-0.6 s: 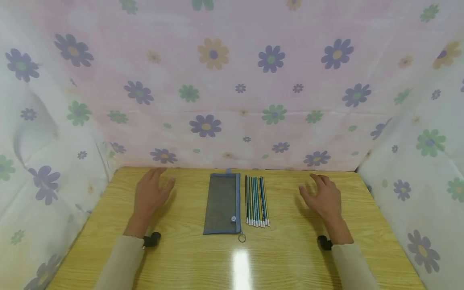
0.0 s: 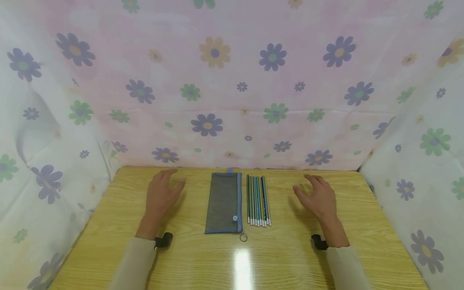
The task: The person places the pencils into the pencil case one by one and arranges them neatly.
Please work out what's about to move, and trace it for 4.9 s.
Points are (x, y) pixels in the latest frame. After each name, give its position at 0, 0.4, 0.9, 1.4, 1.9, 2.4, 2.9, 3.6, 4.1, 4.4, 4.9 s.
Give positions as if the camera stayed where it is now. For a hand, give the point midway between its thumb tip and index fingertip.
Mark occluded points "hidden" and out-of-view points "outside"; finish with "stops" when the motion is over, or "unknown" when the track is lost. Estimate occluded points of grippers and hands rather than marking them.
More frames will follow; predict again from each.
left hand: (176, 175) (187, 178) (197, 180) (207, 182) (217, 185) (226, 188) (231, 189) (237, 191) stops
right hand: (295, 181) (291, 184) (285, 186) (279, 188) (274, 190) (269, 190) (266, 190) (264, 192) (263, 195) stops

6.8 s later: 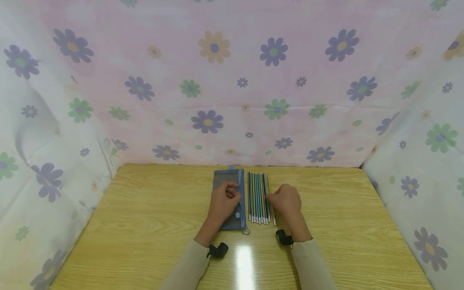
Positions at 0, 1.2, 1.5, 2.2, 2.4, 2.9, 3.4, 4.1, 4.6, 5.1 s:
yellow striped pencil: (271, 198) (258, 195) (254, 195) (249, 196) (247, 197) (244, 197) (243, 198) hidden hidden hidden
right hand: (266, 201) (254, 196) (250, 197) (245, 196) (243, 195) (240, 196) (239, 196) (246, 192) (255, 188) (261, 188)

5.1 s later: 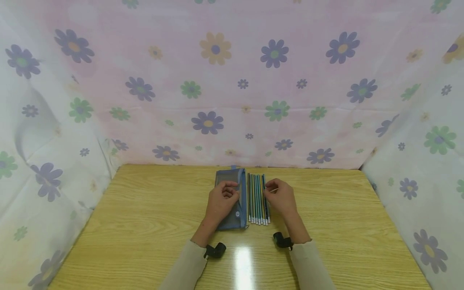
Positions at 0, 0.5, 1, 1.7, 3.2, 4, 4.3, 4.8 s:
blue striped pencil: (267, 199) (267, 199) (267, 199) (270, 199) (268, 196) (257, 196) (253, 196) (248, 196)
right hand: (261, 189) (264, 191) (263, 194) (265, 201) (263, 201) (253, 199) (249, 198) (243, 196)

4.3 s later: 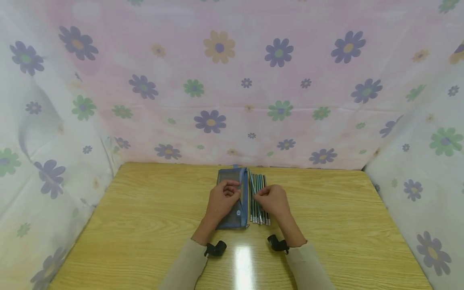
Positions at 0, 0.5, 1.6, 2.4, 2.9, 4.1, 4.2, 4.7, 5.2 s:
blue striped pencil: (255, 196) (250, 196) (245, 198) hidden hidden hidden hidden hidden hidden
right hand: (251, 197) (245, 196) (242, 194) (252, 190) (257, 189) (263, 194) (263, 194) (265, 199) (266, 202)

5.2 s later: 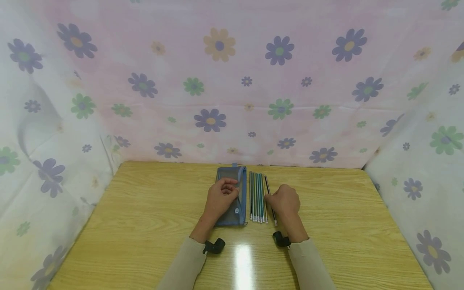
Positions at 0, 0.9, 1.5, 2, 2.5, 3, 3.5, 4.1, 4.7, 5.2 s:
black pencil: (271, 200) (272, 201) (272, 200) (270, 198) (266, 196) (261, 195) (255, 194) (249, 194) (245, 195) (243, 196)
right hand: (266, 201) (266, 201) (266, 201) (262, 201) (260, 200) (257, 197) (252, 195) (245, 193) (241, 192) (241, 191)

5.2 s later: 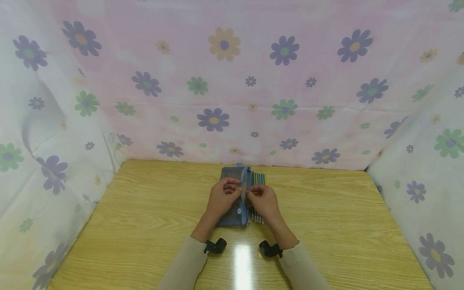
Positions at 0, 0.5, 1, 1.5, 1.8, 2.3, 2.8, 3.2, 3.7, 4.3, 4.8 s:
right hand: (243, 191) (247, 188) (257, 186) (261, 186) (263, 187) (263, 190) (263, 192) (263, 193) (267, 202) stops

